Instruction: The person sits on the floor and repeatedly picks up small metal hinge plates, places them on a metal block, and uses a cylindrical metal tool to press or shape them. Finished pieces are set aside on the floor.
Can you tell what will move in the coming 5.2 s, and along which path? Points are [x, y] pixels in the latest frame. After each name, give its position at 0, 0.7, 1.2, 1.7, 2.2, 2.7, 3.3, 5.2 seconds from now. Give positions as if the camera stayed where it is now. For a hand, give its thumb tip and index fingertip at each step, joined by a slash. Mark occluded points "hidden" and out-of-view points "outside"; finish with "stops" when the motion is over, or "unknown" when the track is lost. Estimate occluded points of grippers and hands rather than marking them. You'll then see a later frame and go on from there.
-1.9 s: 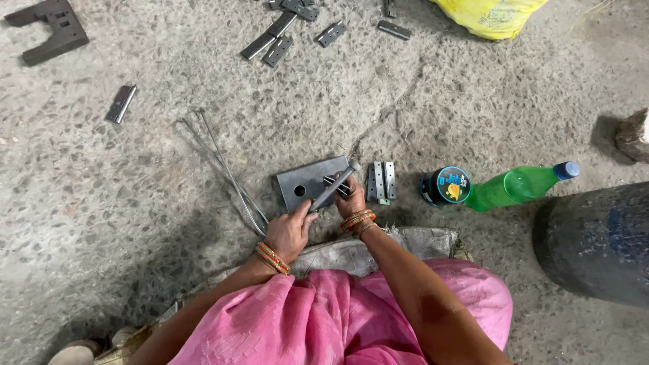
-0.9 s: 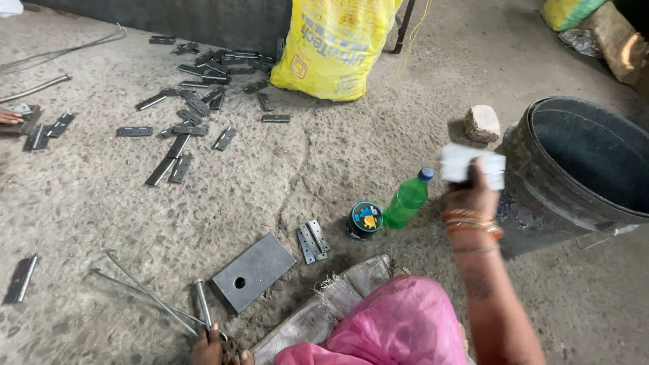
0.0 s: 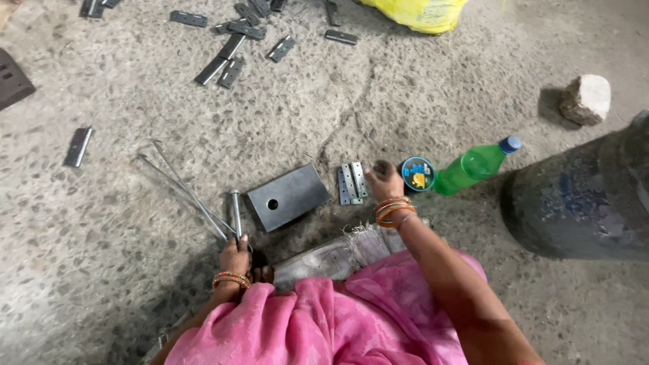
long steel bolt: [237, 217] [239, 219] [240, 217] [240, 217] [240, 218] [244, 217] [243, 216] [252, 214]
metal hinge: [357, 180] [352, 172] [346, 179] [355, 181] [363, 176] [344, 189] [371, 164] hidden
metal hinge: [345, 186] [345, 186] [345, 186] [345, 186] [345, 186] [331, 202] [360, 169] hidden
left hand: [246, 230]/[240, 237] [249, 230]/[245, 237] [250, 228]/[246, 237] [250, 229]/[243, 235] [250, 233]/[245, 242] [255, 229]/[248, 235] [254, 227]/[247, 232] [257, 214]/[253, 219]
right hand: [364, 166]/[378, 159] [336, 193]/[362, 175] [335, 198]/[358, 176] [351, 192]/[365, 168] [364, 175]/[370, 169] [345, 195]/[351, 187] [379, 171]/[384, 165] unknown

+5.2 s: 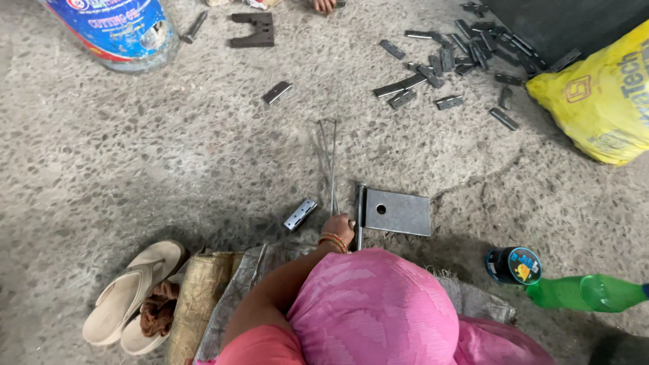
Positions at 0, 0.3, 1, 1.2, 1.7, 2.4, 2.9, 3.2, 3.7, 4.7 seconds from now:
metal hinge: hidden hidden outside [486, 243] [424, 245] [429, 226] [426, 230] [427, 232] [413, 236] [410, 235]
metal hinge: hidden hidden hidden hidden hidden [446, 227] [433, 224] [432, 228] [414, 220] [393, 174]
metal hinge: [300, 214] [296, 216] [299, 207] [328, 187] [406, 217] hidden hidden hidden hidden hidden
left hand: [359, 216]/[352, 218] [321, 213]/[315, 207] [306, 214]/[297, 210] [330, 196]/[322, 185] [391, 219]/[398, 213] [409, 228]/[409, 220] [396, 222]/[397, 224] [398, 224]/[400, 230] [389, 222]/[387, 223] [378, 187]/[367, 178]

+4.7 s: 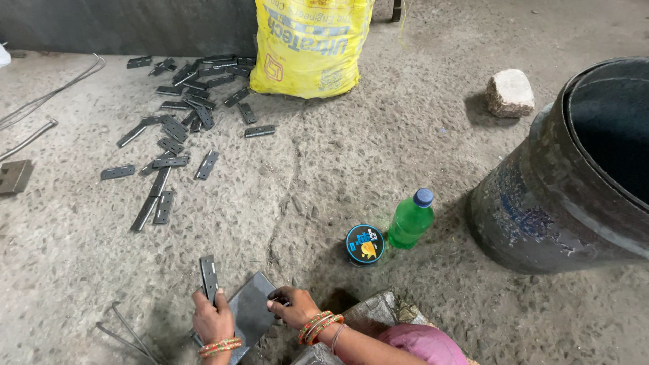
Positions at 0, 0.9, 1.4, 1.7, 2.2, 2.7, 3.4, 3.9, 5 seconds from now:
long steel bolt: [198, 341] [198, 341] [198, 341] [198, 341] [198, 341] [198, 341] [198, 341] [198, 341] [174, 322]
bent wire hook tongs: [132, 335] [132, 335] [132, 335] [132, 335] [148, 358] [150, 364] [153, 364] [123, 362] outside
metal hinge: [281, 299] [289, 276] [281, 291] [292, 280] [279, 294] [285, 292] [284, 295] [278, 299] [274, 301]
metal hinge: [209, 279] [201, 52] hidden hidden hidden hidden hidden hidden hidden
left hand: [220, 291]/[206, 293] [287, 306]/[283, 300] [280, 311]/[266, 286] [267, 311]/[260, 303] outside outside outside outside [207, 354]/[206, 354]
right hand: [270, 305]/[272, 301] [284, 280]/[290, 273] [280, 285]/[282, 288] [283, 282]/[295, 271] [289, 298]/[281, 286] [295, 298]/[297, 287] [295, 302]/[298, 291] [292, 305]/[295, 294] [290, 304]/[292, 297]

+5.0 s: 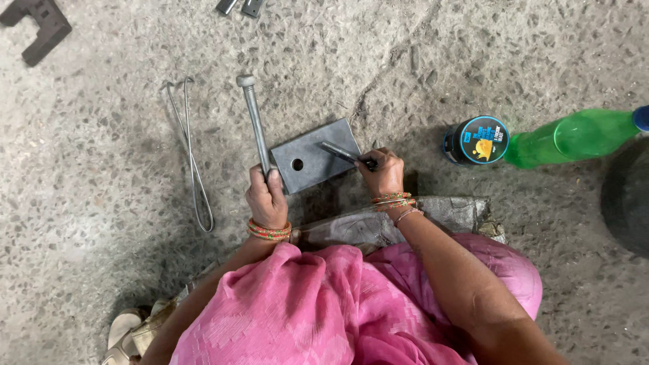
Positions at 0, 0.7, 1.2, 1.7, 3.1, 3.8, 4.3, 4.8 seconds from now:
long steel bolt: [257, 130] [317, 167] [324, 163] [325, 171] [306, 164] [327, 156] [250, 164] [251, 182]
metal hinge: [343, 153] [347, 155] [347, 159] [355, 149] [358, 155] [352, 155] [361, 143] outside
left hand: [275, 172]/[273, 171] [321, 187]/[313, 187] [321, 188]/[311, 187] [313, 190]/[303, 192] [301, 185]/[297, 187] [316, 188]/[310, 181] [258, 177]/[252, 179] [244, 178]/[240, 178]
right hand: [357, 163]/[363, 157] [359, 165]/[364, 159] [355, 169]/[366, 150] [362, 163]/[371, 156] [353, 157]/[354, 147] [350, 161]/[352, 153] [359, 145]/[366, 154] outside

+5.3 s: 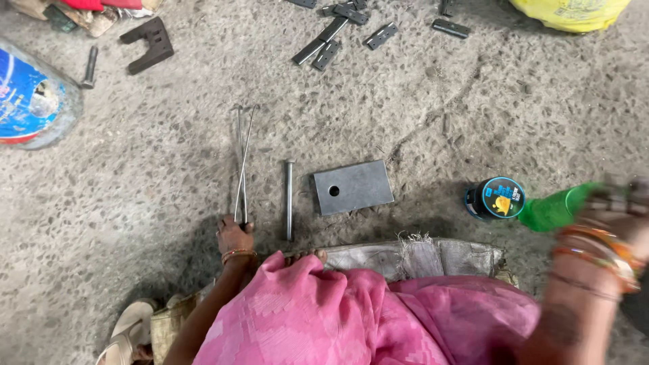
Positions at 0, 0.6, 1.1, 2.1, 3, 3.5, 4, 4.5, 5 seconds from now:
bent wire hook tongs: [242, 167] [235, 171] [294, 52] [333, 48] [327, 44] [325, 45] [321, 76] [290, 106] [343, 167]
metal hinge: [351, 13] [351, 13] [351, 13] [356, 13] [343, 103] stops
metal hinge: [326, 55] [326, 55] [326, 55] [326, 55] [326, 55] [326, 55] [326, 58] [344, 96] [344, 96]
metal hinge: [332, 29] [332, 29] [332, 29] [332, 29] [332, 29] [332, 29] [333, 33] [326, 90] [326, 90]
metal hinge: [308, 51] [308, 51] [308, 51] [308, 51] [308, 51] [308, 51] [308, 51] [312, 49] [320, 93]
metal hinge: [335, 9] [335, 9] [335, 9] [341, 3] [345, 34] [345, 34] [350, 32] [393, 60] [393, 60]
left hand: [248, 221]/[230, 216] [238, 201]/[225, 199] [287, 102]/[277, 72] [321, 88]/[322, 63] [318, 87]/[315, 59] [314, 87]/[303, 73] [314, 125]/[300, 107] [293, 152]/[280, 139] [332, 207]/[320, 187]

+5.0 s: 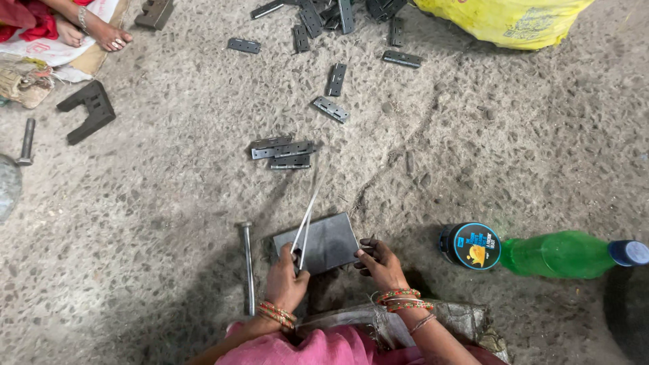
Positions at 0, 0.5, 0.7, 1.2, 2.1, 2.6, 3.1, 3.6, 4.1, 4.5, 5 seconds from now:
bent wire hook tongs: [306, 218] [315, 93] [310, 113] [348, 104] [283, 157] [302, 186] [254, 201] [262, 166] [303, 193] [192, 204] [193, 225]
metal hinge: [290, 161] [290, 161] [290, 161] [290, 161] [290, 161] [290, 161] [290, 161] [290, 161] [290, 161] [290, 161] [266, 195]
metal hinge: [268, 152] [268, 152] [268, 152] [268, 152] [268, 152] [268, 152] [267, 153] [288, 193] stops
metal hinge: [271, 143] [271, 143] [271, 143] [271, 143] [271, 143] [271, 143] [271, 143] [304, 186] stops
metal hinge: [402, 59] [402, 59] [402, 59] [406, 60] [347, 161] stops
metal hinge: [331, 109] [331, 109] [331, 109] [331, 109] [329, 130] [333, 144] [333, 143] [333, 143] [333, 150] stops
left hand: [302, 260]/[287, 239] [314, 139]/[300, 111] [307, 161]/[293, 134] [327, 160]/[318, 132] [261, 206]/[254, 174] [282, 239]/[275, 209] [259, 255]/[246, 238] [263, 257]/[247, 238] [279, 251]/[271, 226] [209, 255]/[191, 244] [293, 208]/[279, 193]
right hand: [362, 252]/[362, 244] [361, 254]/[363, 245] [359, 255]/[361, 247] [352, 260]/[353, 249] [360, 251]/[361, 242] [364, 247]/[365, 237] [366, 243]/[366, 234] [370, 241]/[371, 232] [365, 243]/[366, 235] [374, 237]/[374, 228] [376, 242]/[376, 234]

